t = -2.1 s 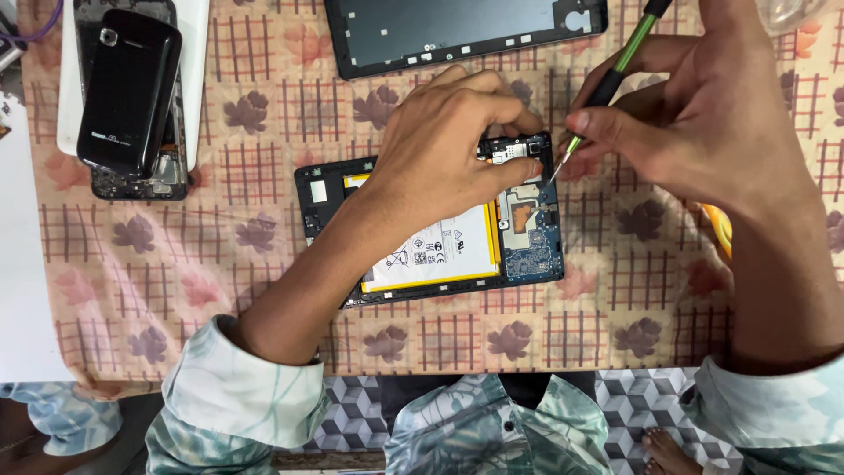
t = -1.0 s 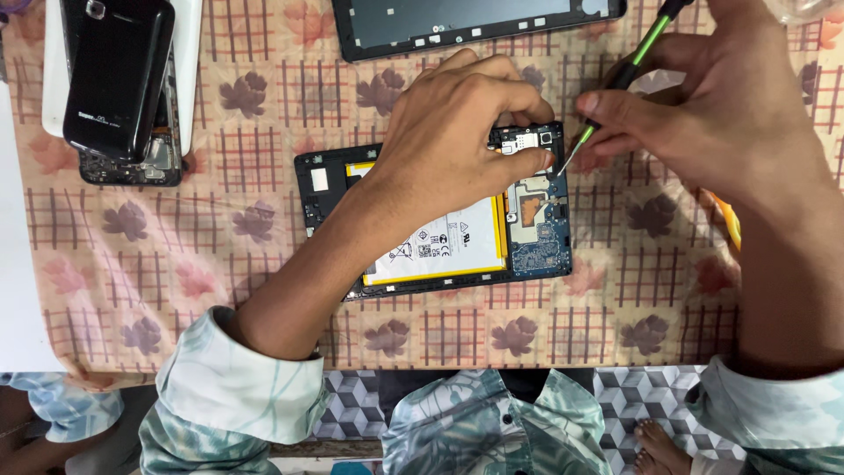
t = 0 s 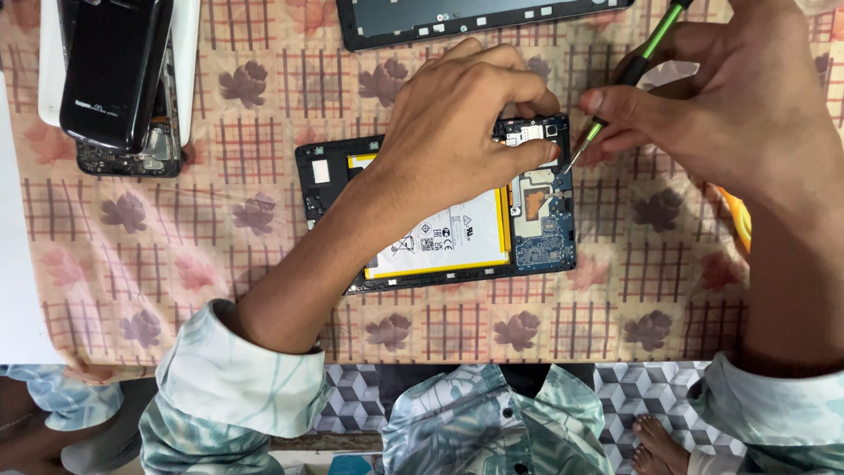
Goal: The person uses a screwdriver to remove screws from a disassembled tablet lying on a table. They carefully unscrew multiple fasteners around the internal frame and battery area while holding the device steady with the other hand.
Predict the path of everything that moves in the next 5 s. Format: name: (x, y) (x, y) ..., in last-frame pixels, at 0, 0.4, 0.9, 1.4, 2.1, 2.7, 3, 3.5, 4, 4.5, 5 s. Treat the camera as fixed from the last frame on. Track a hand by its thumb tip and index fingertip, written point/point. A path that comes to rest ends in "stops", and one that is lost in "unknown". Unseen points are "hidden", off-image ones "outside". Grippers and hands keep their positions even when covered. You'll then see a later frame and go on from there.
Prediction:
green and black screwdriver: (632, 70) (628, 69) (624, 69) (628, 63) (656, 35) (689, 11) (717, 6) (742, 16) (720, 36) (636, 75) (618, 86)
left hand: (547, 155)/(541, 119) (544, 154)/(538, 116) (546, 152)/(538, 117) (542, 153)/(539, 114) (566, 170)/(567, 139) (574, 140)/(576, 124) (577, 133)/(578, 116) (560, 116)/(560, 102) (546, 134)/(562, 80) (559, 153)/(565, 103) (559, 139)/(572, 103)
right hand: (605, 79)/outside (596, 76)/outside (593, 77)/outside (605, 75)/outside (629, 51)/outside (662, 25)/outside (678, 28)/outside (638, 73)/outside (647, 87)/outside (604, 132)/outside (594, 127)/outside

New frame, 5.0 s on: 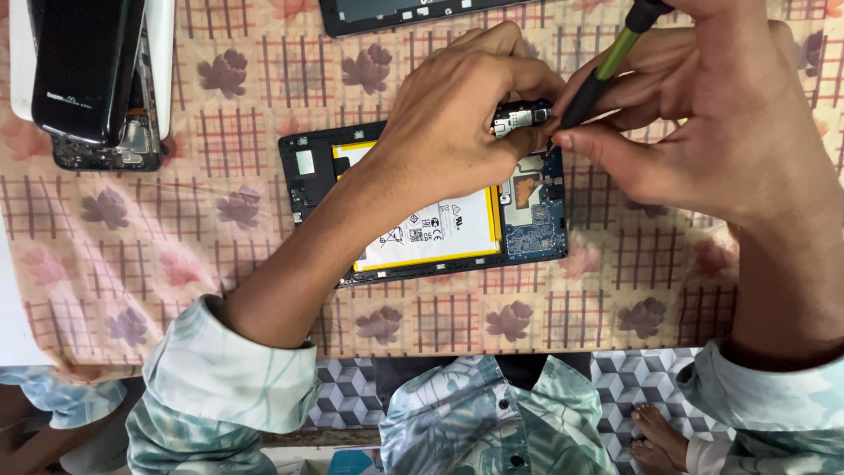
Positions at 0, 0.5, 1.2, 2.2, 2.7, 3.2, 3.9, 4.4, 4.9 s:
green and black screwdriver: (596, 80) (588, 88) (595, 83) (584, 143) (595, 112) (582, 130) (580, 131) (597, 132) (599, 118)
left hand: (542, 135)/(554, 99) (543, 138)/(553, 102) (517, 141)/(542, 104) (512, 151)/(540, 110) (527, 158)/(549, 105) (536, 161)/(546, 101) (536, 155)/(546, 100) (533, 151)/(540, 106) (535, 154)/(542, 105)
right hand: (575, 122)/outside (573, 146)/(593, 4) (581, 140)/outside (573, 179)/(588, 117) (576, 156)/(633, 95) (566, 154)/(589, 146) (586, 153)/(613, 115) (568, 143)/(610, 100) (571, 167)/(612, 131)

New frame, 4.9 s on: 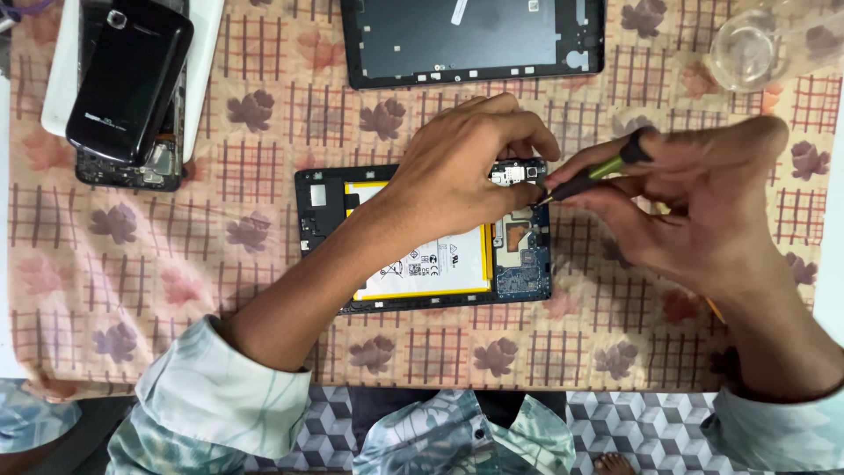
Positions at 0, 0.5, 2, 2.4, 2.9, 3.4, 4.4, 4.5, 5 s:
green and black screwdriver: (591, 173) (589, 180) (586, 171) (592, 186) (592, 162) (581, 188) (573, 185) (588, 156) (726, 110)
left hand: (531, 199)/(539, 158) (530, 200)/(542, 159) (534, 201)/(552, 158) (513, 172)/(552, 160) (495, 181)/(555, 154) (508, 173)/(552, 163) (504, 170)/(550, 156) (501, 171)/(549, 155) (529, 205)/(550, 158)
right hand: (567, 212)/(601, 185) (573, 213)/(600, 205) (568, 198)/(656, 149) (583, 193)/(663, 140) (569, 185)/(670, 130) (558, 213)/(567, 191) (553, 208)/(575, 187) (563, 185)/(645, 128) (682, 124)/outside

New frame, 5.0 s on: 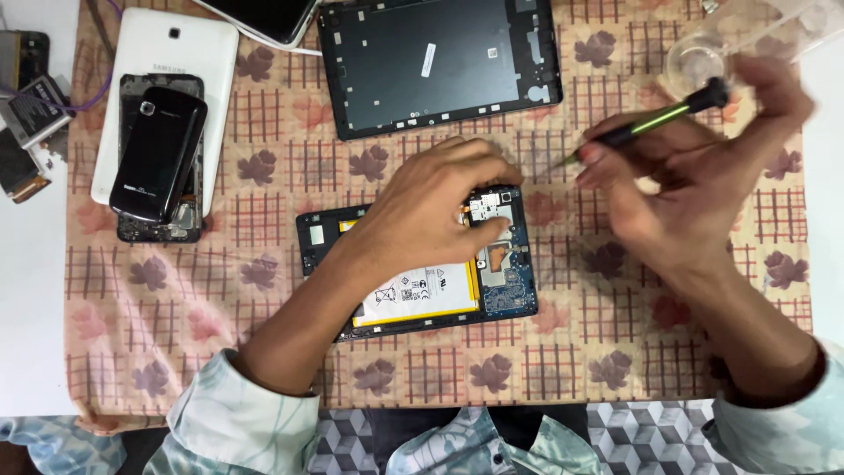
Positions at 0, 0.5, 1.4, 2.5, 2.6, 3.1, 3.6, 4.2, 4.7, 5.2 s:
green and black screwdriver: (638, 128) (587, 187) (549, 200) (538, 195) (537, 195) (625, 129) (487, 104) (462, 100) (597, 107) (526, 153)
left hand: (499, 226)/(511, 184) (462, 190)/(505, 185) (456, 187)/(495, 184) (460, 199)/(501, 184) (465, 201)/(505, 187) (492, 222)/(498, 184) (503, 205)/(500, 178) (505, 210)/(502, 178) (466, 148)/(460, 159) (355, 108)/(389, 87)
right hand: (611, 143)/(725, 80) (573, 193)/(643, 145) (534, 216)/(566, 145) (530, 222)/(538, 204) (526, 216)/(557, 179) (585, 132)/(687, 78) (502, 113)/(496, 94) (481, 102)/(477, 86) (627, 92)/(614, 102) (542, 180)/(537, 157)

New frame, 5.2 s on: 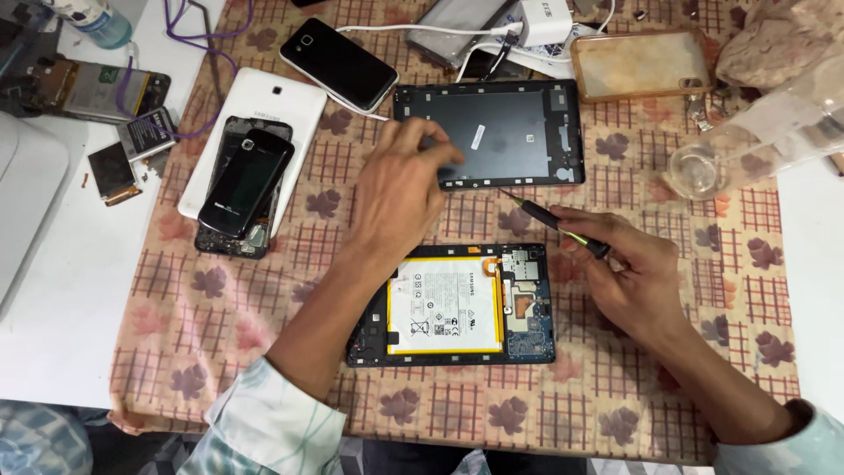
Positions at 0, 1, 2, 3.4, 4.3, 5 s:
green and black screwdriver: (557, 223) (531, 216) (562, 208) (614, 218) (617, 231) (607, 231)
left hand: (423, 171)/(453, 158) (422, 181)/(445, 160) (458, 190)/(470, 150) (498, 208)/(511, 194) (477, 239)/(509, 241) (488, 237)/(506, 243)
right hand: (569, 247)/(566, 227) (548, 239)/(540, 221) (576, 223)/(569, 205) (635, 214)/(632, 209) (615, 223)/(628, 222) (615, 231)/(628, 229)

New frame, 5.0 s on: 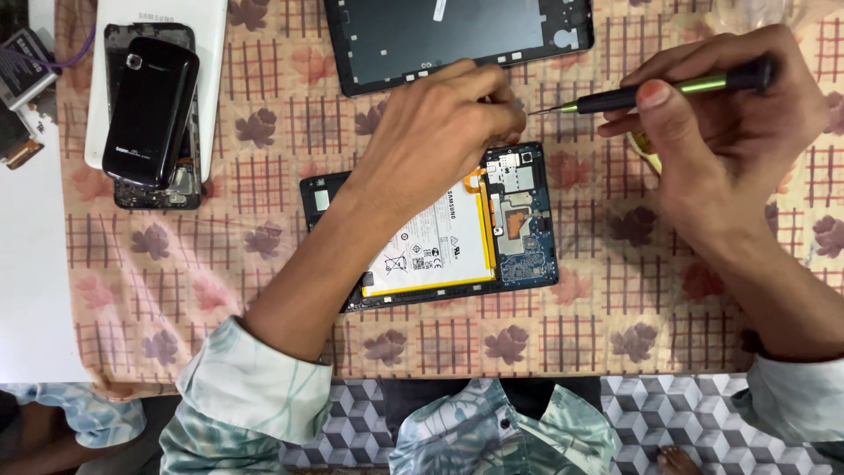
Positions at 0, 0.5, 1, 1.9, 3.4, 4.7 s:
green and black screwdriver: (653, 94) (691, 88) (660, 95) (623, 137) (583, 140) (645, 105)
left hand: (487, 122)/(511, 128) (515, 92)/(507, 91) (510, 91)/(507, 95) (510, 97)/(507, 97) (482, 157)/(512, 138) (476, 152)/(516, 128)
right hand: (665, 93)/(685, 86) (701, 94)/(706, 80) (673, 96)/(698, 83) (606, 136)/(651, 124) (574, 154)/(637, 105) (632, 119)/(713, 46)

